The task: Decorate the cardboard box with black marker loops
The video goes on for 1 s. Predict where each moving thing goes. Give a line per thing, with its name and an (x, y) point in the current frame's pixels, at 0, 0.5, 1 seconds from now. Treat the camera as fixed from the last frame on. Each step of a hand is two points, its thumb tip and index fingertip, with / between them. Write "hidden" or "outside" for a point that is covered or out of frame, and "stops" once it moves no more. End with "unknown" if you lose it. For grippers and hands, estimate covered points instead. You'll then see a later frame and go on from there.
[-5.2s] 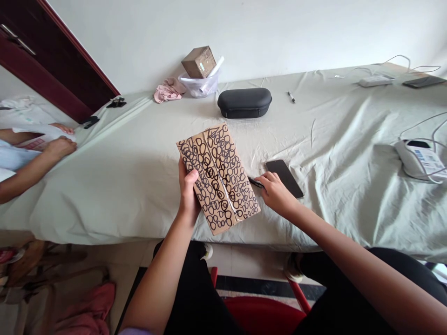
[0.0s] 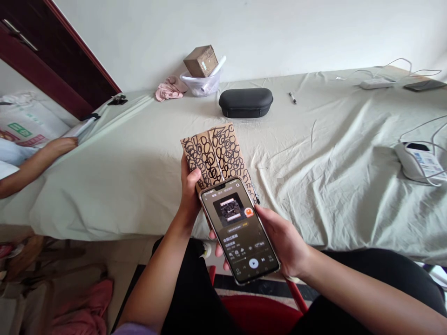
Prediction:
black smartphone: (240, 232) (240, 232) (298, 164)
right hand: (250, 203)/(217, 233) (252, 203)/(217, 229) (305, 150)/(296, 161)

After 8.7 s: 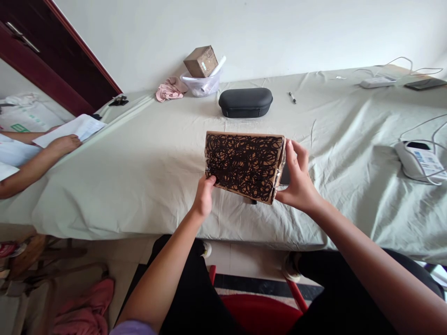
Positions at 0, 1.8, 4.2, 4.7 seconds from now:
cardboard box with black loops: (244, 167) (239, 163) (236, 163) (206, 153)
left hand: (213, 175)/(223, 172) (190, 165)/(206, 162) (196, 166)/(207, 149) (189, 165)/(188, 153)
right hand: (261, 191)/(287, 140) (262, 196)/(287, 144) (252, 189)/(255, 157) (256, 182)/(254, 163)

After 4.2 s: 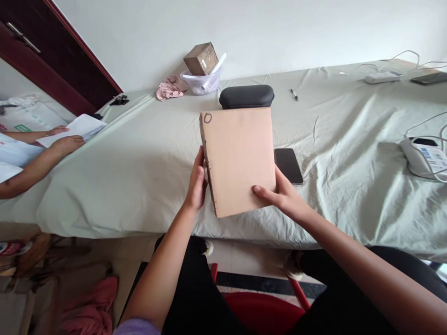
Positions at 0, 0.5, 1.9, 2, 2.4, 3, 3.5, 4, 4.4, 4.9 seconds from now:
cardboard box with black loops: (238, 161) (207, 151) (221, 158) (222, 161) (222, 159) (243, 171) (231, 160) (225, 157) stops
black marker: (254, 199) (254, 199) hidden hidden hidden hidden hidden (272, 169) (272, 171) (273, 172)
black marker cap: hidden (250, 171) hidden hidden hidden hidden hidden (267, 163) (266, 167) (264, 169)
left hand: (198, 164)/(208, 147) (191, 164)/(189, 151) (191, 160)/(207, 156) (188, 163)/(210, 158) (203, 173)/(210, 157) (208, 173)/(214, 157) (217, 173)/(199, 142) stops
right hand: (254, 187)/(257, 155) (258, 180)/(256, 161) (258, 191)/(252, 167) (259, 192)/(251, 169) (261, 187)/(261, 160) (274, 189)/(265, 155) (259, 187)/(252, 180) (270, 171)/(268, 174) (268, 173)/(270, 178) (264, 176)/(269, 168)

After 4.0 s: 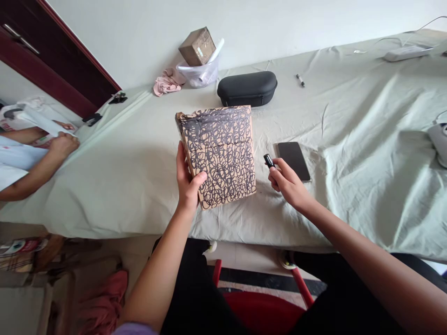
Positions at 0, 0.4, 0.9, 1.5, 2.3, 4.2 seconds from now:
cardboard box with black loops: (219, 155) (219, 155) (220, 156) (221, 157) (230, 159) (227, 170)
black marker: (272, 167) (273, 169) (275, 170) (280, 173) (315, 151) (261, 145)
black marker cap: (268, 160) (267, 164) (266, 166) (262, 174) stops
left hand: (207, 174)/(186, 141) (207, 176)/(187, 142) (209, 177)/(188, 142) (211, 179)/(189, 143) (215, 181)/(193, 144) (230, 182)/(197, 148)
right hand: (271, 168)/(269, 172) (269, 170)/(271, 176) (265, 174)/(271, 165) (275, 179)/(276, 163) (294, 133)/(294, 135) (213, 134)/(216, 143)

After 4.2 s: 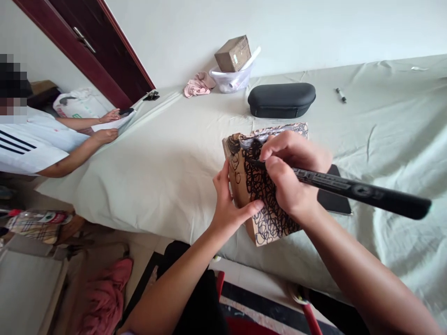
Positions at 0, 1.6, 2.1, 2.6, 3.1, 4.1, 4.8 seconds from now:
cardboard box with black loops: (260, 191) (255, 177) (245, 172) (246, 172) (250, 174) stops
black marker: (342, 187) (371, 161) (327, 198) (316, 205) (296, 197) (323, 191) (291, 205)
black marker cap: (295, 199) (295, 199) (295, 199) (295, 199) (295, 199) (342, 179) hidden
left hand: (264, 206)/(229, 160) (228, 186)/(219, 155) (221, 180)/(217, 155) (222, 181)/(217, 154) (224, 180)/(220, 157) stops
right hand: (267, 157)/(268, 168) (327, 139)/(334, 136) (322, 202)/(318, 191) (325, 210)/(318, 205) (307, 204)/(293, 196) (334, 166)/(322, 187) (305, 181)/(310, 169)

